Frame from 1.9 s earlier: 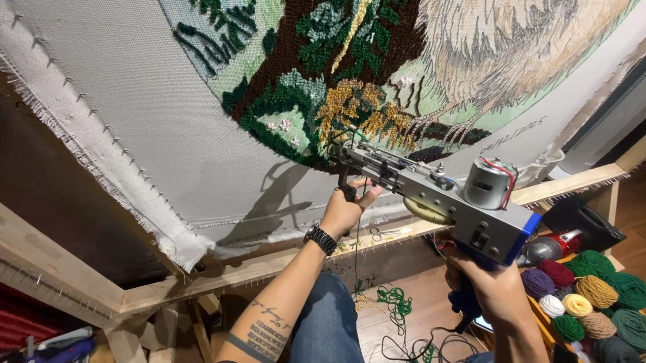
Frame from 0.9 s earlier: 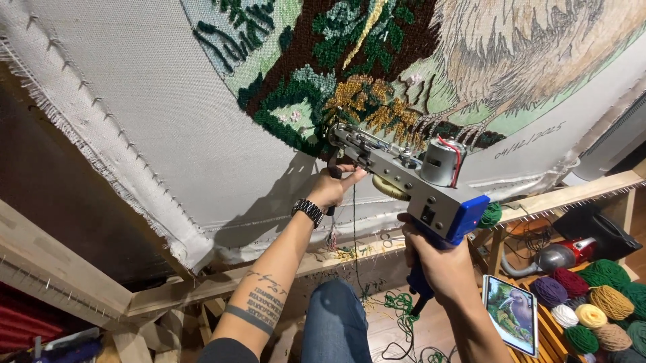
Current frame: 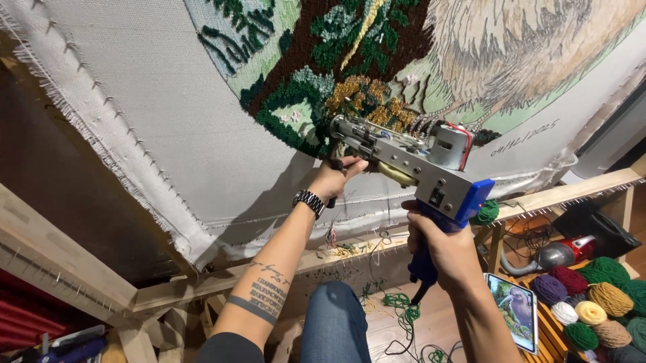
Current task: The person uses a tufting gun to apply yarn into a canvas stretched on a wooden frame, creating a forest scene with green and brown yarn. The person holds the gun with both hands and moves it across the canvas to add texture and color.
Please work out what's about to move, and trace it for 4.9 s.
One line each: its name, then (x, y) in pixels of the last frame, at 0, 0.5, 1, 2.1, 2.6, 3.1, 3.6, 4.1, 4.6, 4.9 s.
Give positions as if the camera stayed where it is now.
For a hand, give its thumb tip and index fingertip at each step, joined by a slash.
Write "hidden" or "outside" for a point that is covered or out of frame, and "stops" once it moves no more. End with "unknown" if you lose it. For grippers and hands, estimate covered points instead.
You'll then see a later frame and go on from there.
silver and blue tufting gun: (424, 173) (491, 212) (519, 222) (468, 212) (467, 210) (451, 202) (406, 192) (409, 188) (412, 181) (411, 179)
left hand: (367, 163)/(359, 158) (395, 183)/(404, 180) (351, 150)/(339, 142) (384, 201)/(385, 188) (383, 199)/(385, 204) (382, 202)/(377, 201) (362, 182)/(357, 185) (338, 177)/(329, 180) (330, 172)/(324, 181) (331, 171)/(326, 180)
right hand: (408, 219)/(405, 214) (477, 257)/(476, 258) (507, 272)/(504, 266) (457, 259)/(467, 265) (459, 257)/(463, 264) (445, 250)/(442, 246) (396, 234)/(399, 241) (390, 233)/(392, 236) (387, 223)/(383, 220) (387, 222)/(381, 216)

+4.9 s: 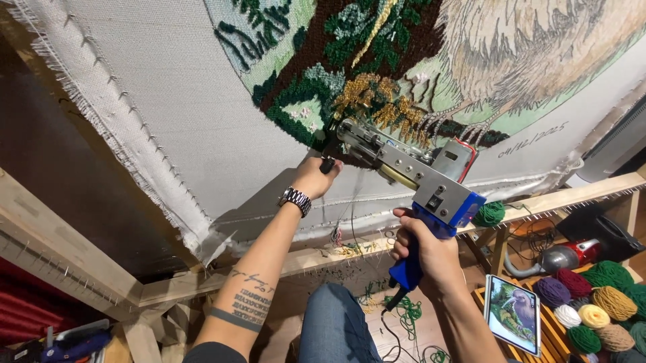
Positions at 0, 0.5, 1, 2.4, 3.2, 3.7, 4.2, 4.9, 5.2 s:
silver and blue tufting gun: (422, 177) (423, 178) (417, 181) (504, 213) (480, 208) (471, 201) (470, 204) (466, 199) (451, 188)
left hand: (341, 168)/(335, 177) (352, 168)/(348, 170) (350, 163)/(348, 163) (414, 187)/(413, 189) (389, 208)/(385, 214) (378, 210)/(386, 213) (390, 199)/(394, 188) (387, 179)/(392, 184) (382, 173)/(388, 176)
right hand: (398, 220)/(392, 214) (404, 220)/(400, 216) (406, 228)/(399, 219) (489, 257)/(474, 245) (468, 250)/(462, 247) (462, 245)/(469, 255) (462, 247)/(470, 256) (458, 241)/(459, 244) (442, 231)/(442, 235)

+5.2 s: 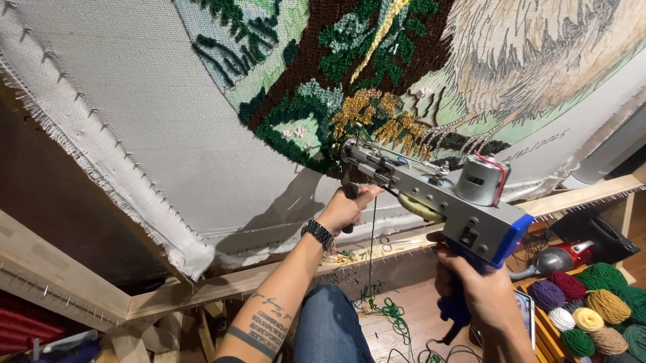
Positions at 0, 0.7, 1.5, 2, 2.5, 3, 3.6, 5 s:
silver and blue tufting gun: (449, 207) (425, 204) (428, 194) (484, 223) (511, 230) (506, 227) (498, 232) (485, 233)
left hand: (377, 188)/(383, 190) (360, 178)/(358, 182) (362, 172)/(359, 170) (392, 194)/(400, 196) (362, 173)/(347, 155) (327, 143)/(331, 133) (327, 153)/(327, 154) (385, 201)/(387, 195)
right hand: (441, 255)/(440, 258) (419, 249)/(414, 247) (418, 235)/(411, 234) (472, 272)/(483, 284) (498, 282)/(482, 265) (494, 279)/(508, 295) (490, 279)/(473, 263) (478, 280)/(475, 280)

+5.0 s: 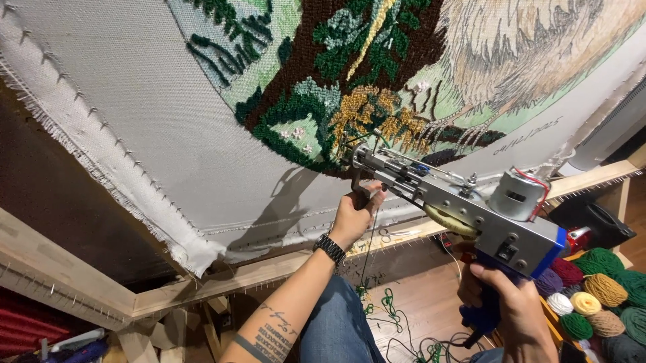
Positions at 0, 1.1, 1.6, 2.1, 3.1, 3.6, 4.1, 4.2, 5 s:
silver and blue tufting gun: (478, 220) (467, 202) (435, 200) (414, 205) (427, 183) (435, 183) (492, 224) (507, 232) (502, 219)
left hand: (381, 192)/(383, 187) (377, 197)/(376, 202) (368, 182)/(367, 187) (347, 179)/(335, 176) (340, 169)/(335, 175) (354, 170)/(341, 171) (396, 196)/(399, 197) (403, 198)/(409, 202) (406, 202)/(401, 196)
right hand: (472, 265)/(469, 265) (463, 251)/(476, 269) (427, 248)/(423, 240) (401, 251)/(400, 264) (407, 226)/(395, 219) (414, 229)/(400, 216) (478, 277)/(488, 286) (491, 283)/(502, 300) (505, 262)/(504, 277)

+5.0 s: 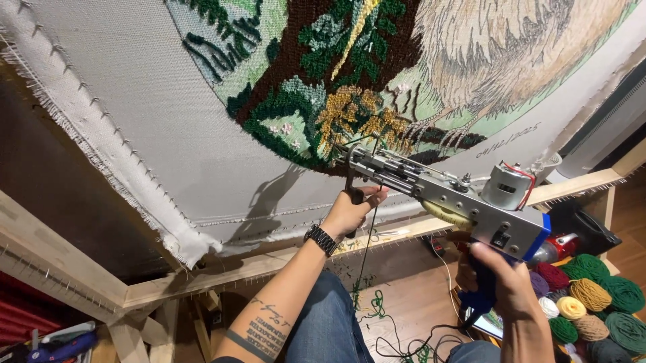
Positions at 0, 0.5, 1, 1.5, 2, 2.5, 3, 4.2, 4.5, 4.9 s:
silver and blue tufting gun: (472, 209) (463, 215) (460, 220) (466, 222) (468, 227) (462, 220) (447, 214) (392, 203) (393, 198) (414, 213)
left hand: (386, 194)/(383, 190) (380, 194)/(375, 194) (374, 198)/(376, 200) (373, 200)/(383, 202) (375, 214)/(383, 222) (376, 205)/(383, 203) (370, 201)/(365, 219) (347, 180)/(338, 176) (347, 177)/(339, 173) (346, 200)/(348, 186)
right hand: (473, 248)/(474, 262) (482, 244)/(456, 255) (467, 249)/(458, 253) (486, 251)/(448, 246) (489, 257)/(456, 254) (460, 257)/(467, 261) (442, 248)/(443, 252) (380, 228)/(392, 246) (381, 223)/(395, 241) (405, 238)/(409, 242)

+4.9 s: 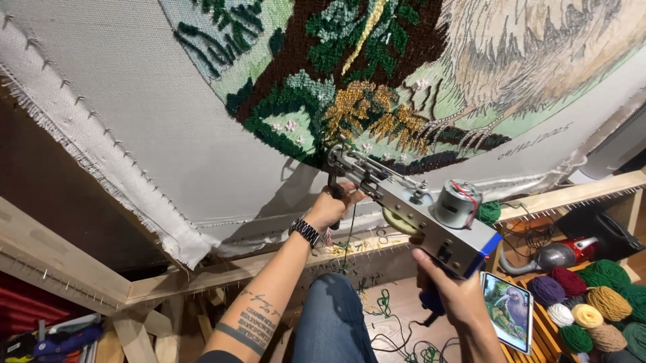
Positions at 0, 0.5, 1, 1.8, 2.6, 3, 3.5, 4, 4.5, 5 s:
silver and blue tufting gun: (428, 224) (475, 247) (446, 240) (404, 212) (416, 214) (467, 240) (453, 244) (450, 245) (440, 233) (409, 211)
left hand: (353, 205)/(356, 189) (388, 214)/(388, 216) (376, 222)/(377, 216) (355, 190)/(347, 182) (358, 187)/(351, 181) (384, 203)/(383, 203) (375, 222)/(381, 226) (373, 231)/(373, 237) (374, 224)/(377, 216) (364, 196)/(354, 189)
right hand: (417, 255)/(422, 259) (460, 281)/(464, 282) (433, 272)/(440, 285) (391, 241)/(401, 258) (400, 243)/(407, 260) (455, 276)/(461, 282) (444, 277)/(448, 295) (444, 279)/(450, 286) (431, 265)/(426, 262) (396, 244)/(409, 258)

